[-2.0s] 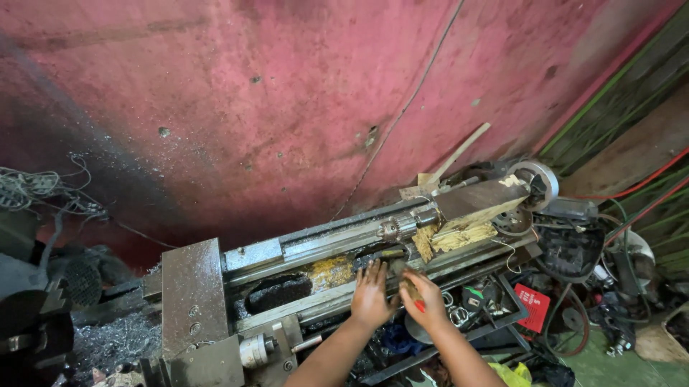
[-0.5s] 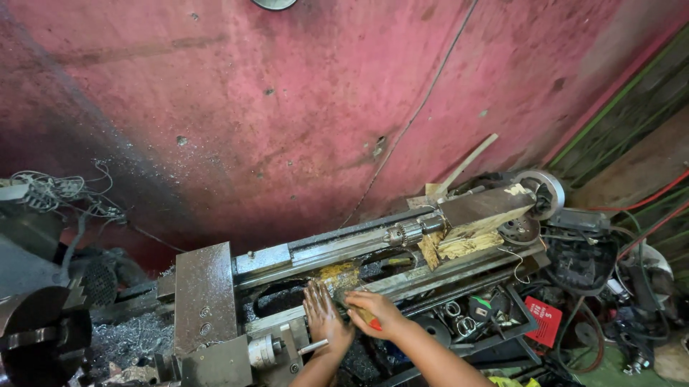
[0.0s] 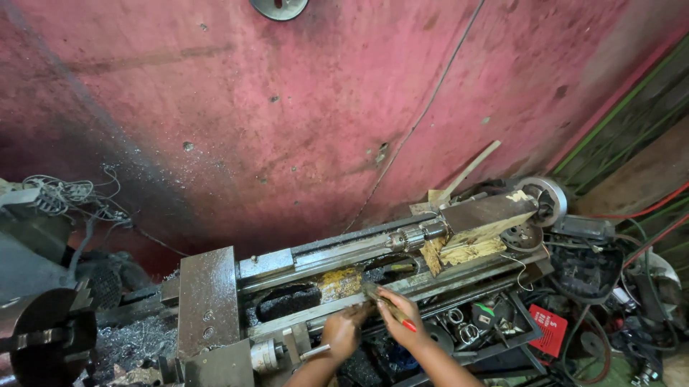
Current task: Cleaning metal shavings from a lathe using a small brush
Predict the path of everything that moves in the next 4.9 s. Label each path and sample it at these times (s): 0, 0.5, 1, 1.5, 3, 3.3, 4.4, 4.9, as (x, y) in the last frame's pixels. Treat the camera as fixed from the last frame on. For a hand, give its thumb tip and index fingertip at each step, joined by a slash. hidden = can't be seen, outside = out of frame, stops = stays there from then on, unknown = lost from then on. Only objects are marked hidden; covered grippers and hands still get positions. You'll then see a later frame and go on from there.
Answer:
small brush with red-tipped wooden handle: (390, 306) (383, 316) (401, 310) (415, 303) (406, 304) (408, 305) (421, 301) (420, 298)
left hand: (354, 324)/(371, 306) (359, 317)/(360, 302) (377, 319)/(379, 283) (385, 309)/(376, 308) (391, 311)/(371, 288) (396, 310)/(375, 282) (396, 304)/(388, 291) (408, 306)/(391, 267)
right hand: (380, 304)/(377, 291) (374, 313)/(372, 303) (393, 308)/(392, 296) (403, 303)/(402, 293) (396, 305)/(393, 293) (397, 306)/(396, 296) (411, 298)/(409, 287) (409, 302)/(409, 288)

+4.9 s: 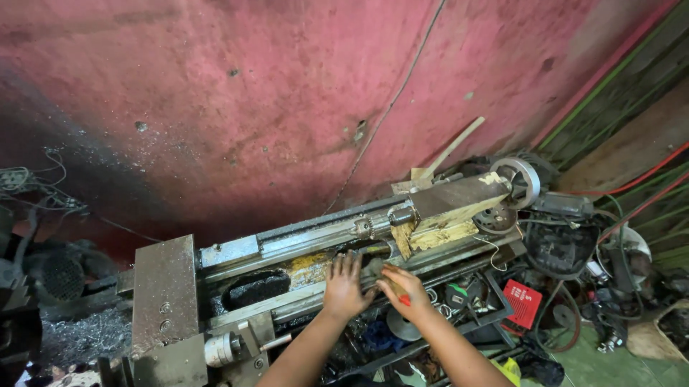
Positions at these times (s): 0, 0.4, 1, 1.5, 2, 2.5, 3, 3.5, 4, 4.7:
small brush with red-tipped wooden handle: (390, 282) (414, 278) (383, 288) (354, 299) (374, 290) (342, 291) (331, 266) (358, 262) (357, 275) (385, 271)
left hand: (377, 290)/(361, 252) (383, 290)/(392, 278) (361, 295)/(350, 281) (345, 306)/(328, 270) (338, 305)/(342, 300) (311, 295)/(305, 279) (322, 291)/(305, 272) (346, 311)/(346, 302) (328, 287)/(320, 272) (363, 298)/(365, 294)
right hand: (379, 286)/(379, 272) (403, 270)/(405, 265) (369, 289)/(370, 279) (342, 301)/(339, 287) (361, 290)/(361, 279) (332, 295)/(328, 289) (329, 275)/(325, 271) (345, 265)/(342, 260) (348, 278)/(345, 271) (373, 269)/(371, 263)

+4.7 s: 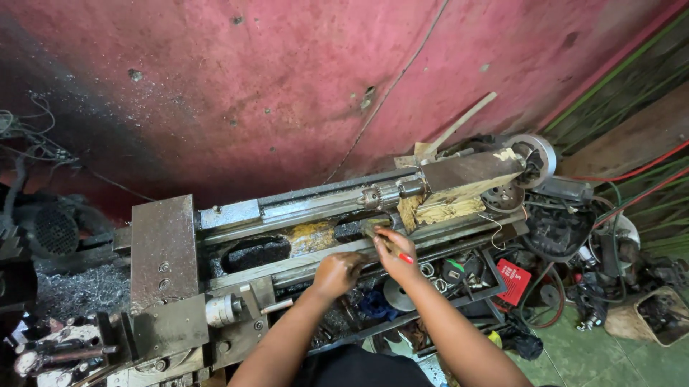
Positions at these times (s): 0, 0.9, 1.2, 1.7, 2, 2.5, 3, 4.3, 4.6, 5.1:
small brush with red-tipped wooden handle: (388, 243) (359, 263) (370, 258) (344, 239) (342, 232) (360, 228) (357, 229) (363, 230) (367, 230) (355, 228)
left hand: (363, 268)/(364, 264) (339, 276)/(327, 249) (341, 275)/(343, 267) (323, 248)/(310, 229) (334, 232)/(316, 214) (357, 247)/(351, 240) (345, 240)/(332, 222) (354, 241)/(343, 216) (360, 246)/(358, 236) (345, 241)/(335, 231)
right hand: (375, 240)/(374, 234) (351, 264)/(346, 256) (359, 256)/(358, 249) (337, 241)/(333, 232) (332, 232)/(328, 223) (351, 225)/(351, 215) (348, 229)/(348, 220) (352, 224)/(353, 214) (355, 223)/(358, 214) (345, 224)/(345, 213)

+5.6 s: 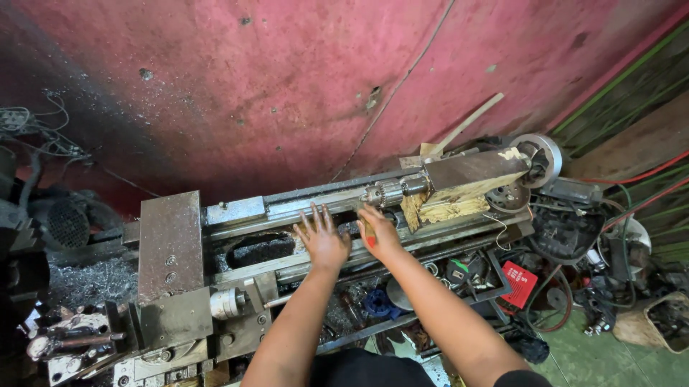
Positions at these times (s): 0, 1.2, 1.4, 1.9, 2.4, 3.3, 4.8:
small brush with red-tipped wooden handle: (366, 225) (347, 263) (340, 262) (363, 261) (367, 260) (385, 252) (407, 242)
left hand: (346, 231)/(325, 206) (327, 266)/(309, 244) (323, 267)/(306, 242) (336, 269)/(339, 252) (339, 269)/(337, 253) (351, 269)/(360, 255) (371, 269)/(369, 262)
right hand: (357, 225)/(358, 214) (335, 265)/(334, 254) (330, 264)/(324, 254) (351, 257)/(349, 249) (356, 259)/(355, 249) (376, 248)/(375, 238) (392, 242)/(396, 235)

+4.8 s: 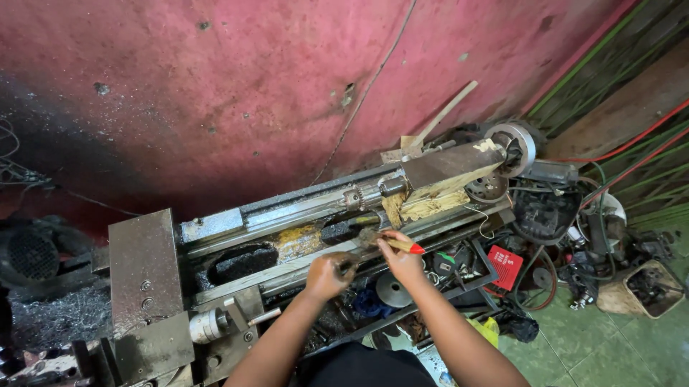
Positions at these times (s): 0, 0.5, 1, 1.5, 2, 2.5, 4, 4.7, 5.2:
small brush with red-tipped wooden handle: (392, 242) (375, 251) (394, 246) (384, 250) (387, 248) (398, 246) (398, 247) (388, 244) (379, 251)
left hand: (357, 272)/(356, 265) (351, 260)/(346, 238) (361, 266)/(369, 254) (355, 256)/(351, 238) (368, 264)/(357, 228) (363, 262)/(360, 257) (357, 256)/(355, 241) (358, 265)/(360, 243) (342, 263)/(339, 255)
right hand: (377, 243)/(381, 236) (364, 253)/(370, 246) (381, 243)/(386, 238) (369, 252)/(374, 246) (372, 244)/(377, 239) (387, 244)/(390, 238) (385, 245)/(392, 239) (377, 240)/(381, 235) (365, 252)/(369, 243)

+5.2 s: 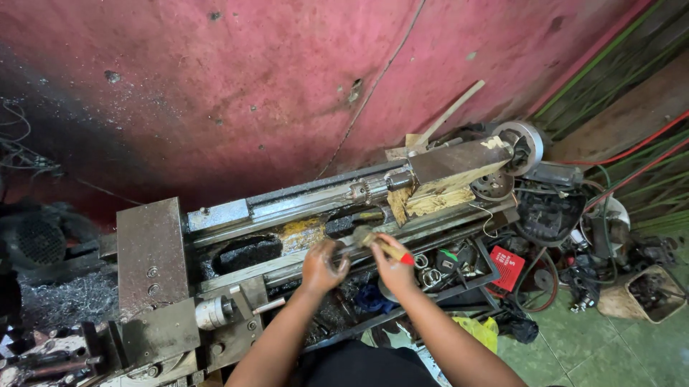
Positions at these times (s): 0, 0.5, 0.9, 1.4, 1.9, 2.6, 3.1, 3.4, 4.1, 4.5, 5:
small brush with red-tipped wooden handle: (383, 246) (351, 252) (348, 262) (370, 248) (384, 246) (363, 249) (387, 243) (385, 245) (390, 243) (391, 243) (366, 249)
left hand: (346, 257)/(343, 249) (327, 269)/(316, 241) (336, 268)/(327, 237) (334, 268)/(332, 246) (348, 267)/(342, 237) (348, 261)/(338, 233) (346, 265)/(352, 250) (349, 262)/(349, 251) (352, 265)/(359, 238) (354, 260)/(358, 252) (325, 244)/(324, 232)
right hand: (369, 247)/(373, 238) (338, 254)/(342, 244) (333, 262)/(333, 256) (358, 247)/(361, 243) (371, 240)/(373, 240) (351, 251)/(353, 247) (375, 239)/(378, 237) (372, 240)/(374, 238) (377, 240)/(380, 239) (380, 239)/(380, 239) (353, 249)/(356, 246)

